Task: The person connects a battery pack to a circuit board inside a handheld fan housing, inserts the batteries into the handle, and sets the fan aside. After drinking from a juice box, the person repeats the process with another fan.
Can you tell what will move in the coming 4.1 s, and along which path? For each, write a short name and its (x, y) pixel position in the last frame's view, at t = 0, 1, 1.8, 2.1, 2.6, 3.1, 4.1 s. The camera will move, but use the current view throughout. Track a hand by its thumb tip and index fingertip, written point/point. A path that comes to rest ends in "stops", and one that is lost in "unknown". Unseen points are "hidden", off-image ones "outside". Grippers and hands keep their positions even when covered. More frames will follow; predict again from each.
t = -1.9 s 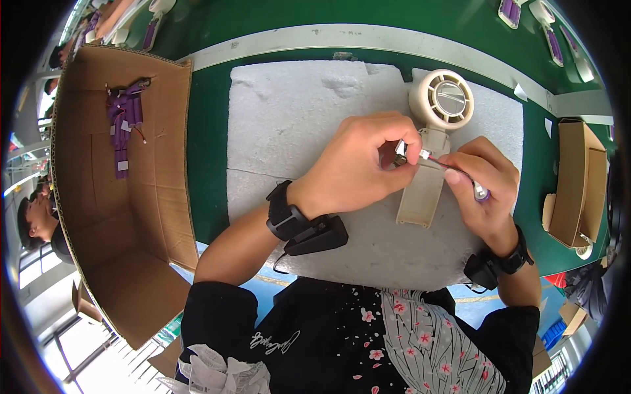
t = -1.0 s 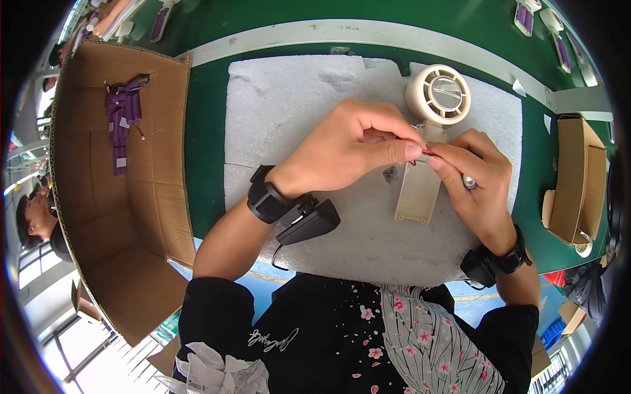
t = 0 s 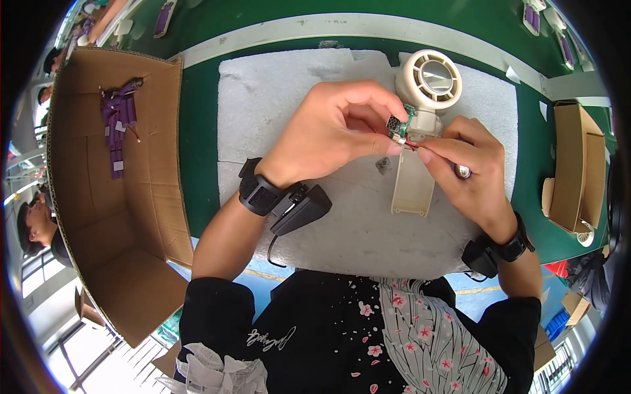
purple battery pack: (462, 171) (466, 171) (458, 153) (460, 152) (462, 148) (464, 151) (462, 164)
small green circuit board: (400, 126) (404, 129) (427, 129) (429, 128) (427, 128) (424, 128) (419, 135)
left hand: (389, 154)/(399, 124) (396, 153)/(410, 119) (397, 141)/(422, 118) (398, 140)/(424, 122) (400, 143)/(422, 119) (402, 153)/(425, 115) (403, 151)/(423, 120)
right hand: (427, 153)/(423, 143) (428, 149)/(432, 147) (425, 143)/(438, 116) (427, 144)/(435, 110) (429, 140)/(437, 113) (434, 134)/(440, 120) (434, 143)/(433, 125)

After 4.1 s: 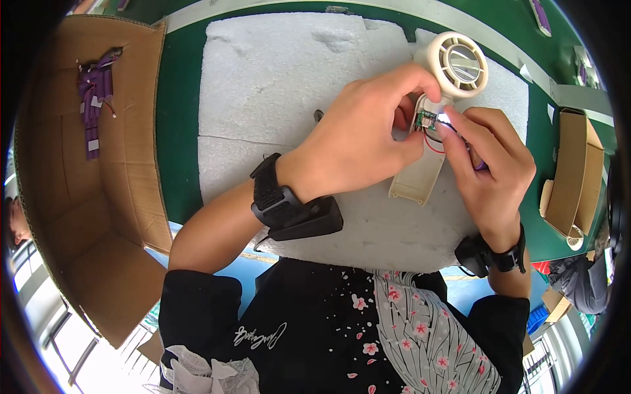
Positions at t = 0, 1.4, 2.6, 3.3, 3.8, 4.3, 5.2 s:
cream handheld fan housing: (437, 106) (426, 95) (432, 94) (429, 94) (427, 93) (422, 89) (423, 87)
purple battery pack: (477, 158) (467, 137) (468, 135) (472, 137) (472, 141) (464, 183) (458, 168)
small green circuit board: (431, 120) (423, 108) (422, 107) (421, 107) (422, 106) (419, 102) (433, 107)
left hand: (412, 135)/(437, 105) (402, 121)/(436, 103) (399, 118)/(433, 100) (395, 118)/(426, 100) (402, 117)/(431, 99) (395, 113)/(429, 92) (409, 113)/(431, 95)
right hand: (446, 130)/(449, 112) (474, 149)/(486, 133) (475, 155)/(482, 150) unknown

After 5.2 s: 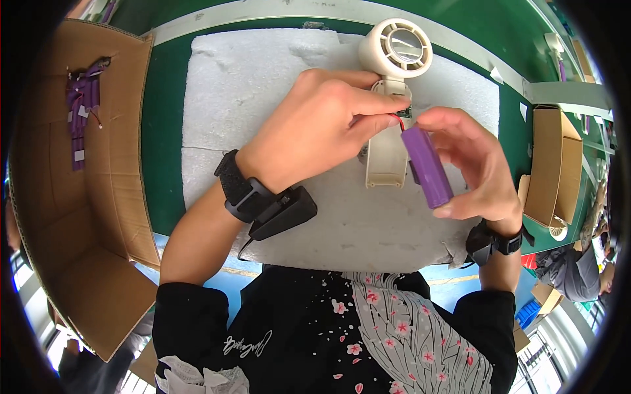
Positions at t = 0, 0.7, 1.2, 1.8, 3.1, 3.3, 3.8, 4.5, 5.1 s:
purple battery pack: (427, 166) (394, 156) (386, 152) (386, 151) hidden hidden hidden hidden hidden
green juice box: hidden hidden hidden hidden hidden hidden hidden (384, 70) (379, 84)
white bendy straw: hidden hidden hidden hidden hidden hidden hidden (391, 67) (382, 85)
left hand: (380, 120)/(400, 101) (378, 119)/(406, 102) (381, 148)/(407, 105) (386, 144)/(407, 105) (359, 96)/(367, 79) (387, 93)/(395, 78) (422, 82)/(422, 47) (342, 25)/(366, 25) (343, 38)/(372, 31)
right hand: (437, 214)/(420, 116) (399, 196)/(400, 146) (392, 190)/(404, 146) (393, 188)/(396, 128) unknown

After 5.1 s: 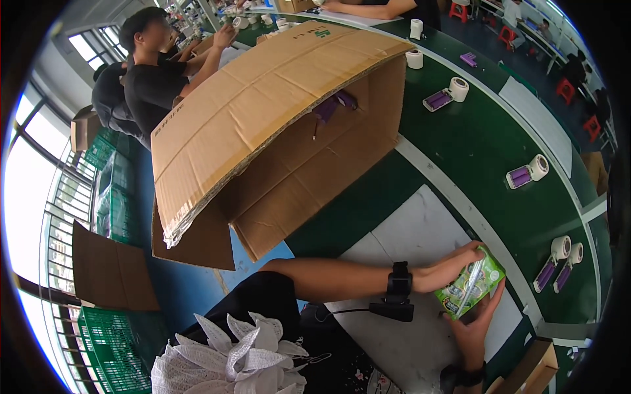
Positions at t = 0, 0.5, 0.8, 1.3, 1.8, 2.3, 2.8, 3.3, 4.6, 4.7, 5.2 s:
green juice box: (470, 284) (466, 287) (467, 287) (471, 286) (469, 287) (455, 281) (454, 277) (483, 292) (478, 292) (480, 292) (462, 242)
white bendy straw: (471, 285) (463, 287) (464, 289) (469, 288) (464, 291) (446, 286) (444, 278) hidden hidden hidden (466, 250)
left hand: (478, 254)/(488, 255) (474, 257)/(490, 262) (474, 261)/(489, 264) (476, 263)/(495, 252) (472, 263)/(493, 251) (458, 255)/(476, 251) (457, 243)/(470, 237) (474, 299)/(496, 265) (478, 313)/(495, 276) (480, 307)/(495, 273) (460, 201)/(479, 222)
right hand: (446, 317)/(498, 275) (443, 317)/(502, 278) (444, 315)/(503, 279) (448, 309)/(508, 276) (444, 312)/(503, 275) (427, 308)/(486, 263) (431, 305)/(488, 261) (465, 301)/(504, 268) (481, 309)/(495, 274) (481, 306)/(495, 272) (462, 293)/(455, 299)

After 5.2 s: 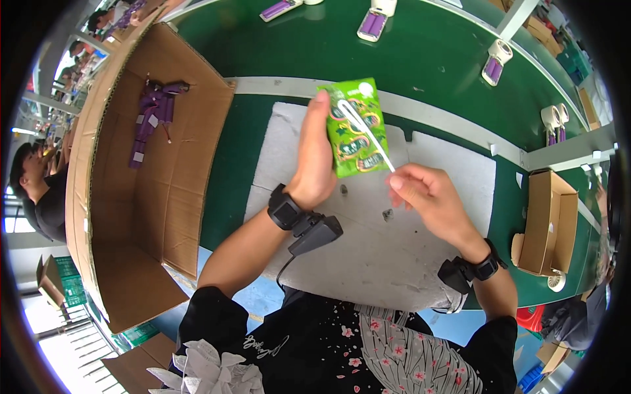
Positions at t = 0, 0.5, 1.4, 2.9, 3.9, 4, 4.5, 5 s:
green juice box: (355, 128) (375, 141) (375, 136) (396, 163) (397, 177) (397, 177) (396, 246) (394, 261)
white bendy straw: (368, 133) (385, 148) (394, 147) (492, 154) (488, 170) (486, 169) (497, 298) (479, 310)
left hand: (314, 90)/(364, 97) (343, 103)/(377, 115) (372, 111)/(371, 93) (397, 194)/(412, 131) (398, 210)/(418, 152) (399, 211)/(417, 153) (390, 271)/(426, 207) (391, 287)/(424, 228)
right hand: (395, 181)/(396, 190) (402, 188)/(406, 204) (408, 185)/(420, 203) (451, 167)/(443, 168) (441, 177)/(438, 178) (437, 178)/(436, 179) (417, 265)/(426, 249) (403, 291)/(413, 274)

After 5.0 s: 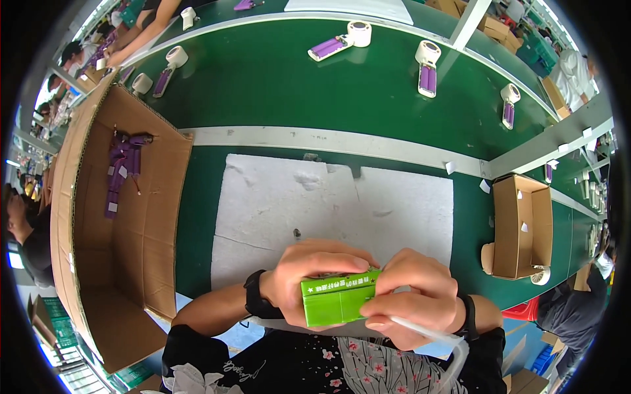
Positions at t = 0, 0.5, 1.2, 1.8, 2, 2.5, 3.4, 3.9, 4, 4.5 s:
green juice box: (341, 298) (342, 291) (344, 306) (346, 306) (347, 306) (346, 292) (353, 245) (501, 189) (495, 191) (496, 190)
white bendy straw: (434, 335) (387, 357) (383, 365) (389, 362) (389, 362) (399, 349) (384, 255) hidden hidden hidden
left hand: (347, 321)/(365, 267) (349, 314)/(365, 255) (346, 335)/(367, 273) (344, 338)/(365, 275) (344, 339)/(365, 277) (343, 330)/(362, 260) (343, 274)/(348, 203) (352, 240)/(358, 201) (350, 238)/(357, 204) (340, 227)/(348, 203)
right hand: (353, 326)/(359, 310) (348, 325)/(357, 304) (353, 337)/(348, 340) (363, 326)/(351, 339) (363, 325)/(353, 335) (359, 313)/(361, 309) (361, 270)/(363, 223) (507, 190)/(520, 179) (505, 191)/(516, 180) (548, 234)/(560, 217)

